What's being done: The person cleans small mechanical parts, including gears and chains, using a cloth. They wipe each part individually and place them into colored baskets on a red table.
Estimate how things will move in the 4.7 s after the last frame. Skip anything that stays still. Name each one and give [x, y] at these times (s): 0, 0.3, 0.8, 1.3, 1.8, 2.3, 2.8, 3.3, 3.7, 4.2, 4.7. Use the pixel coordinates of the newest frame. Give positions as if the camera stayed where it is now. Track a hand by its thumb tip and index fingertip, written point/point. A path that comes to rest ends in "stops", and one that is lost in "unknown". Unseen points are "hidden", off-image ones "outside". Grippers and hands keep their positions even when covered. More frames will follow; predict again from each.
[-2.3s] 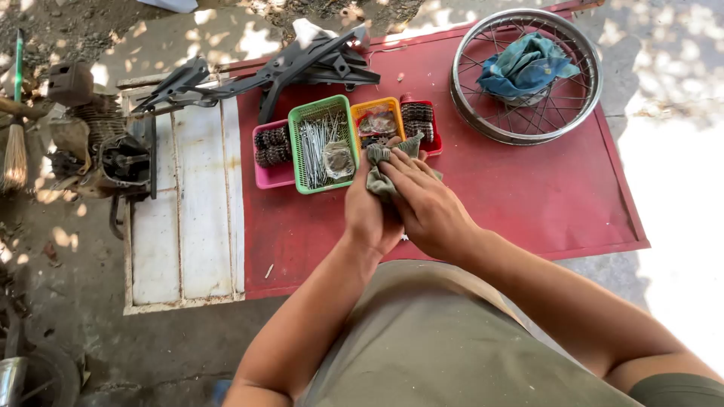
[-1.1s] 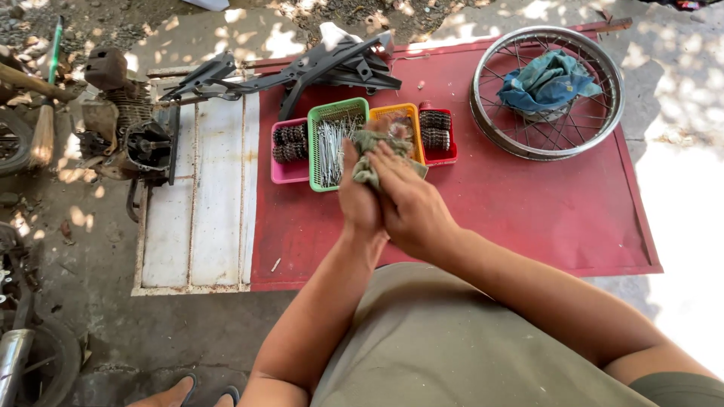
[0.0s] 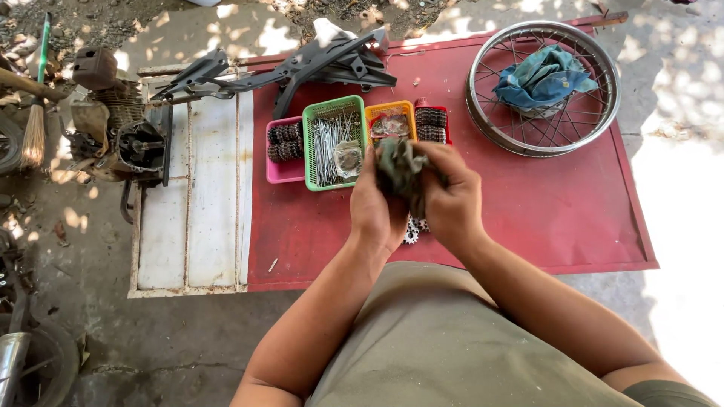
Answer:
olive green cloth: [402, 172] [416, 218] [400, 183] [407, 166] [388, 172] [401, 165] [409, 169] [401, 194] [398, 187] [405, 205] [439, 207]
small steel sprocket: [387, 167] [391, 167] [392, 167] [402, 166] [387, 163] [396, 162] [403, 164] [403, 168] [401, 174] [400, 177] [432, 199]
left hand: [367, 152]/[394, 143] [369, 147]/[391, 135] [378, 154]/[396, 136] [386, 155]/[406, 138] [372, 150]/[393, 131] [374, 147]/[399, 131] [384, 146]/[414, 135] [383, 156]/[408, 144] [380, 159]/[408, 156] [375, 156]/[400, 155] [429, 184]/[438, 183]
right hand: [420, 167]/[408, 146] [418, 196]/[395, 189] [405, 173]/[390, 151] [421, 145]/[408, 130] [395, 157]/[387, 149] [414, 156]/[410, 149] [423, 162]/[422, 152] [405, 188]/[399, 177] [398, 185]/[395, 172] [409, 201]/[395, 184] [432, 215]/[436, 208]

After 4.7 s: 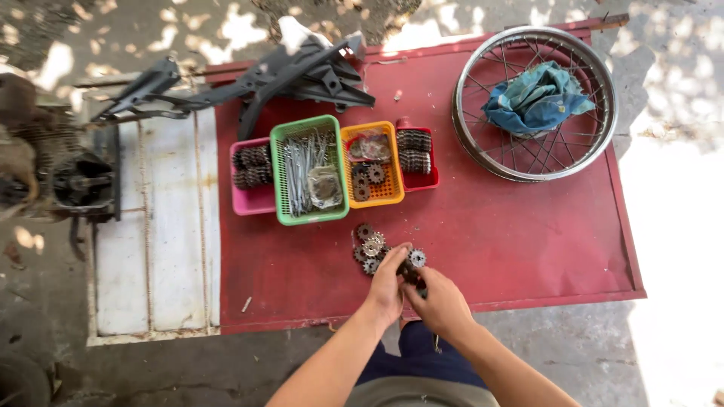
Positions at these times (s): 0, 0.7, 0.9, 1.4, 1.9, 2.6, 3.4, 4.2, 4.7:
olive green cloth: [414, 278] [429, 199] [431, 200] [431, 196] [432, 193] [378, 261] [361, 259] [393, 237] [384, 242]
small steel sprocket: [406, 268] [434, 170] [436, 168] [426, 177] hidden hidden hidden hidden hidden
small rusty brown sprocket: [364, 232] [364, 232] [364, 232] [364, 232] [364, 232] [364, 232] [352, 248] [387, 234] [382, 217]
left hand: [403, 251]/[413, 245] [414, 151]/[420, 175] [411, 149]/[417, 175] [401, 151]/[411, 173] [399, 164]/[407, 182] [359, 266]/[355, 263] [340, 242]/[354, 243] [372, 214]/[394, 203] [359, 194]/[393, 181]
right hand: [407, 290]/[411, 277] [433, 173]/[437, 177] [435, 172]/[438, 175] [428, 179]/[431, 173] [426, 182]/[431, 177] [374, 264]/[376, 257] [356, 263]/[355, 255] [391, 240]/[384, 222] [386, 248]/[370, 236]

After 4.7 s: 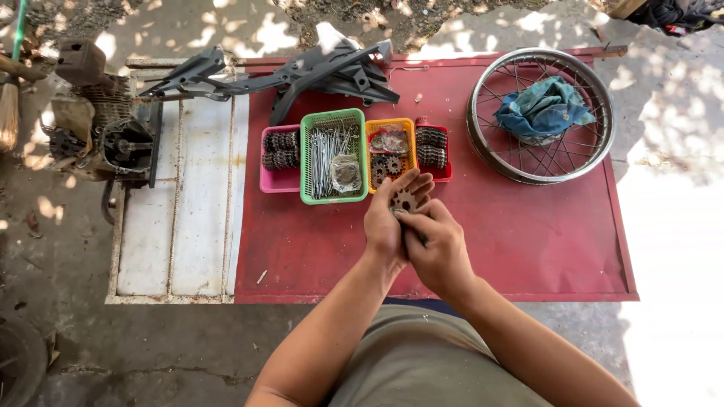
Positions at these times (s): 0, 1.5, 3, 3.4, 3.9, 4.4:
olive green cloth: [405, 220] [433, 216] [438, 215] [429, 211] [422, 215] [418, 235]
small rusty brown sprocket: [404, 202] [420, 207] [419, 204] [414, 206] [410, 200] [405, 197]
left hand: [386, 178]/[417, 170] [405, 178]/[432, 166] [409, 185]/[427, 176] [397, 183]/[429, 174] [400, 189]/[421, 186] [386, 185]/[418, 176]
right hand: [406, 227]/[393, 214] [422, 209]/[417, 194] [430, 211]/[426, 197] [429, 204]/[422, 193] [417, 211]/[414, 201] [401, 225]/[394, 217]

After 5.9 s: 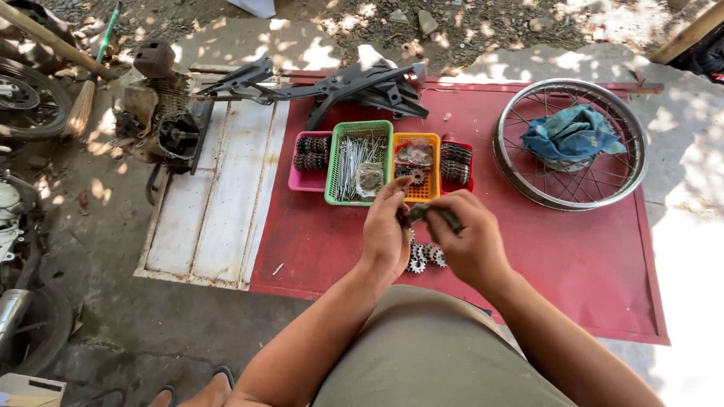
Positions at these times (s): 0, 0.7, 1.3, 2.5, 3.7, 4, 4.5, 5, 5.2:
olive green cloth: [436, 216] [477, 230] [452, 249] [439, 251] [453, 256] [452, 248] [456, 236] [448, 249] [451, 247]
small rusty brown sprocket: [405, 216] [433, 214] [419, 231] [409, 244] [421, 248] [419, 241] [428, 232] [426, 242] [427, 234]
left hand: [396, 188]/[407, 179] [442, 220]/[436, 206] [437, 241]/[439, 224] [424, 243]/[414, 239] [432, 247]/[432, 246] [434, 243]/[435, 238] [432, 236]/[435, 234] [431, 248]/[423, 246] [434, 247]/[435, 228]
right hand: [429, 215]/[424, 207] [476, 207]/[473, 190] [447, 227]/[437, 222] [430, 245]/[424, 231] [442, 236]/[433, 236] [438, 240]/[432, 228] [457, 214]/[455, 207] [444, 237]/[438, 233] [447, 224]/[439, 221]

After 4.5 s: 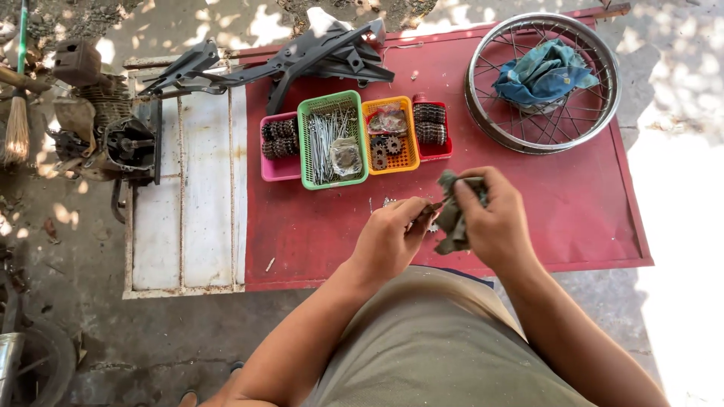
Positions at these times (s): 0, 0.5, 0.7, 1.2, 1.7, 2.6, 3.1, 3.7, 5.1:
olive green cloth: [456, 213] [450, 226] [451, 222] [462, 231] [466, 230] [447, 229] [444, 227] [454, 229] [447, 227]
small rusty brown sprocket: [427, 213] [425, 221] [425, 213] [423, 221] [429, 216] [421, 225] [420, 222] [415, 216] [416, 226]
left hand: [432, 216]/[435, 214] [431, 226]/[423, 226] [434, 226]/[432, 206] [438, 225]/[438, 217] [433, 221]/[439, 212] [417, 231]/[418, 222] [418, 224]/[417, 220] [430, 218]/[432, 204] [425, 223]/[427, 217]
right hand: [455, 189]/[451, 181] [444, 214]/[437, 211] [444, 200]/[435, 197] [450, 217]/[438, 208] [455, 212]/[446, 197] [433, 216]/[426, 212] [426, 220]/[425, 210] [442, 213]/[437, 207] [434, 213]/[421, 196]

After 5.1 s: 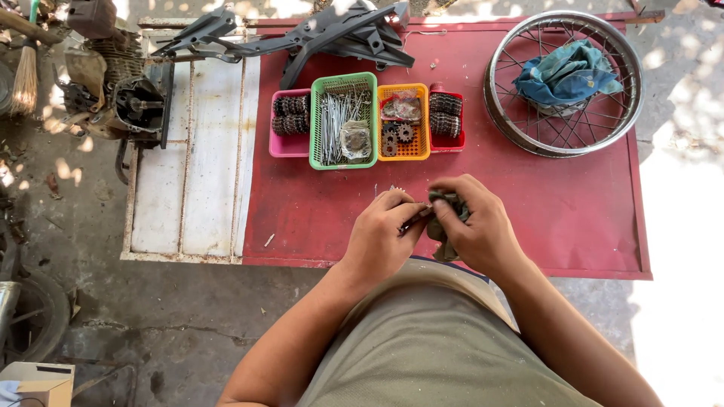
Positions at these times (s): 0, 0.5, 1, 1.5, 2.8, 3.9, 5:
olive green cloth: [447, 223] [454, 237] [443, 177] [440, 180] [444, 188] [450, 177] [450, 179]
small rusty brown sprocket: [415, 218] [428, 198] [434, 156] [441, 153] [447, 152] stops
left hand: [425, 216]/[428, 210] [427, 196]/[429, 190] [432, 157]/[430, 157] [427, 150]/[430, 148] [441, 149]/[447, 149] [443, 156]/[437, 156] [444, 154]/[434, 154]
right hand: [436, 207]/[423, 188] [437, 212]/[435, 205] [435, 160]/[439, 162] [442, 158]/[445, 161] [448, 165]/[452, 169] [446, 153]/[451, 157] [450, 156]/[456, 160]

